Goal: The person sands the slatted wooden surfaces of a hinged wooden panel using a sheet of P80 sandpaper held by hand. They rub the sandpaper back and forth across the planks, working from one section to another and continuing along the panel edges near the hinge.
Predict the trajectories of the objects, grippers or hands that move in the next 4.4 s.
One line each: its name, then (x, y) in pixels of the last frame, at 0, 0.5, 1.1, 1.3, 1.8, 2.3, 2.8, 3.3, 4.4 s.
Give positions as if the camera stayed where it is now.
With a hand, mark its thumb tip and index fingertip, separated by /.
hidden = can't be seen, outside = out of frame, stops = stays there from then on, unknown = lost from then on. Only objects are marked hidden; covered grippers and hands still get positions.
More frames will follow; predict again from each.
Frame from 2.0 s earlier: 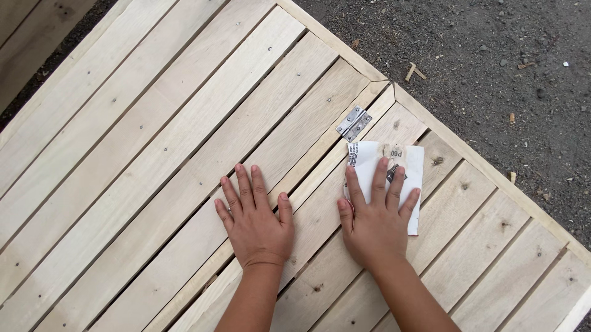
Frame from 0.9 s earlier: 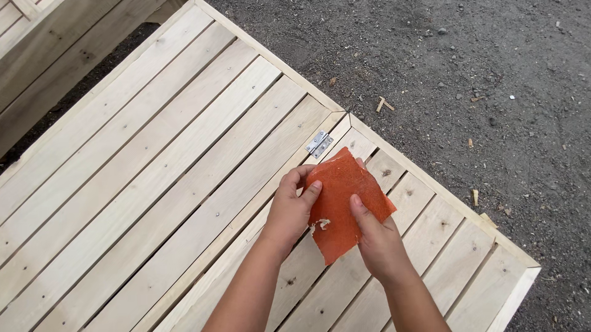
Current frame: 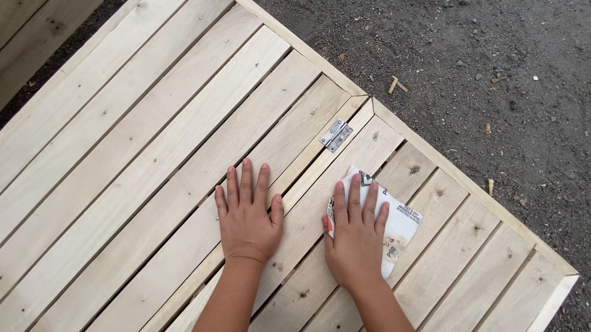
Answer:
orange sandpaper sheet with white printed backing: (374, 224) (400, 160) (407, 143) (361, 249) (401, 168) (418, 173) (440, 183) (448, 186) (380, 127)
left hand: (277, 196)/(263, 164) (279, 197)/(265, 165) (280, 196)/(266, 165) (279, 195)/(263, 163) (276, 189)/(255, 161) (316, 150)/(289, 122) (314, 152)/(286, 125) (313, 151)/(285, 124) (306, 151)/(279, 125)
right hand: (322, 219)/(340, 184) (348, 135)/(380, 110) (357, 116)/(389, 95) (307, 239)/(330, 201) (346, 164)/(367, 132) (363, 167)/(381, 131) (397, 168)/(416, 139) (407, 178)/(416, 142) (347, 135)/(346, 103)

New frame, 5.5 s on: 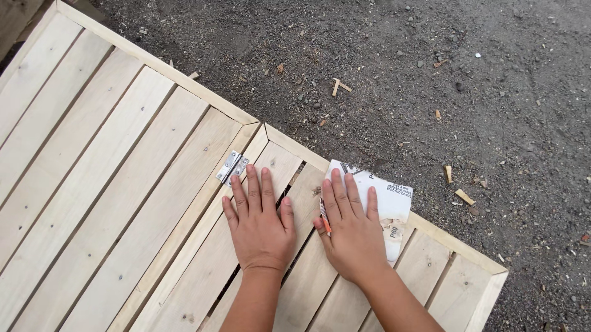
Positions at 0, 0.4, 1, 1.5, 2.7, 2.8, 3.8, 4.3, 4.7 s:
orange sandpaper sheet with white printed backing: (368, 208) (354, 214) (354, 184) (355, 196) (350, 213) (351, 182) (306, 194) (299, 201) (316, 176)
left hand: (285, 197)/(262, 167) (285, 199)/(264, 168) (286, 198)/(265, 167) (286, 199)/(266, 168) (247, 195)/(227, 162) (229, 190)/(204, 161) (223, 190)/(195, 166) stops
right hand: (312, 202)/(327, 164) (296, 209)/(303, 171) (302, 200)/(318, 163) (302, 201)/(318, 164) (296, 211)/(313, 174) (285, 179)/(310, 146) (251, 204)/(271, 166) (237, 198)/(253, 155) (261, 186)/(263, 149)

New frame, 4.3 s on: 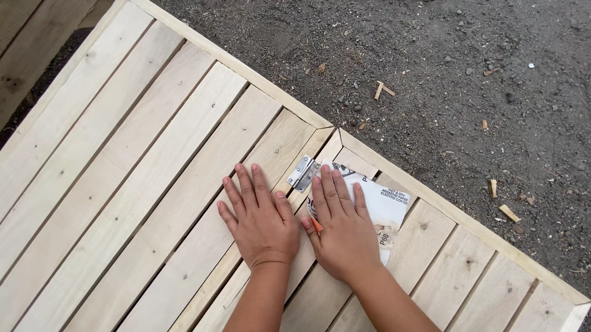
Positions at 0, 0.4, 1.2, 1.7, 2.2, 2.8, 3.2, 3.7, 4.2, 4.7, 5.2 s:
orange sandpaper sheet with white printed backing: (362, 210) (378, 185) (370, 155) (364, 156) (365, 160) (382, 156) (385, 175) (381, 174) (376, 184) (481, 243) (434, 216)
left hand: (278, 191)/(252, 164) (280, 193)/(253, 165) (281, 192)/(253, 164) (283, 192)/(253, 163) (284, 192)/(255, 164) (284, 194)/(255, 167) (282, 192)/(254, 164) (282, 192)/(253, 164) (281, 193)/(252, 165) (277, 193)/(249, 165) (266, 189)/(246, 162)
right hand: (297, 202)/(314, 159) (319, 191)/(322, 153) (316, 174)/(323, 138) (317, 169)/(317, 140) (318, 163)/(324, 136) (333, 152)/(350, 119) (327, 175)/(348, 137) (328, 175)/(341, 140) (320, 186)/(335, 149) (435, 227)/(449, 192) (390, 210)/(396, 172)

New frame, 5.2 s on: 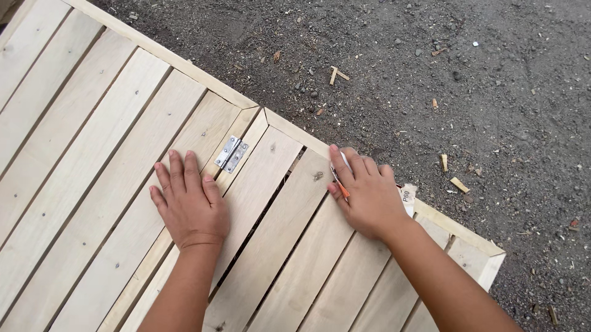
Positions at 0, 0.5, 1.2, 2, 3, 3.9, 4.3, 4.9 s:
orange sandpaper sheet with white printed backing: (373, 189) (475, 237) (482, 242) (490, 246) (461, 266) (454, 255) (456, 246) (458, 259)
left hand: (209, 176)/(189, 150) (431, 248)/(440, 229) (427, 235)/(425, 229) (427, 255)/(426, 249) (351, 193)/(342, 170) stops
right hand: (334, 187)/(338, 151) (442, 236)/(451, 206) (442, 242)/(448, 210) (447, 247)/(452, 215) (413, 265)/(431, 235) (396, 238)/(426, 210) (401, 227)/(429, 204) (406, 252)/(416, 219)

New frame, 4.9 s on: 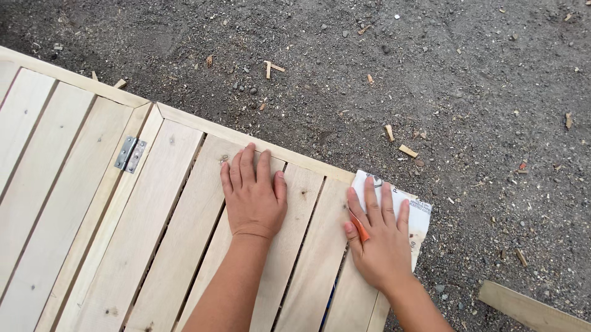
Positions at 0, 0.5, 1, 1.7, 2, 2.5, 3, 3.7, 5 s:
orange sandpaper sheet with white printed backing: (391, 215) (321, 162) (315, 165) (307, 161) (324, 169) (352, 183) (375, 184) (324, 170) (316, 161)
left hand: (280, 175)/(266, 152) (218, 170)/(189, 147) (243, 164)/(211, 141) (272, 165)/(247, 139) (272, 165)/(246, 138) (274, 165)/(247, 138) (274, 165)/(247, 138) (271, 166)/(246, 139) (269, 169)/(235, 144)
right hand: (344, 219)/(348, 185) (263, 164)/(270, 131) (279, 161)/(278, 136) (294, 163)/(282, 139) (330, 170)/(322, 168) (315, 178)/(318, 154) (339, 183)/(343, 158) (293, 164)/(293, 148) (271, 154)/(269, 132)

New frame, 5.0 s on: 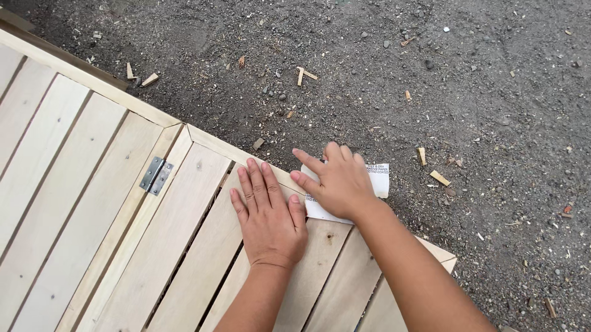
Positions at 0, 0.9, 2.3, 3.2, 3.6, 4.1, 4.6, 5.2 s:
orange sandpaper sheet with white printed backing: (344, 191) (400, 230) (435, 263) (369, 208) (407, 234) (416, 232) (414, 238) (284, 171)
left hand: (293, 195)/(260, 164) (291, 196)/(266, 164) (273, 190)/(241, 159) (347, 202)/(351, 189) (271, 184)/(246, 152) (278, 187)/(253, 154) (264, 193)/(240, 156) (227, 190)/(200, 159)
right hand: (296, 179)/(297, 152) (358, 198)/(381, 181) (405, 214)/(407, 204) (343, 248)/(344, 181) (396, 237)/(384, 207) (407, 237)/(397, 220) (403, 241)/(385, 208) (252, 176)/(249, 141)

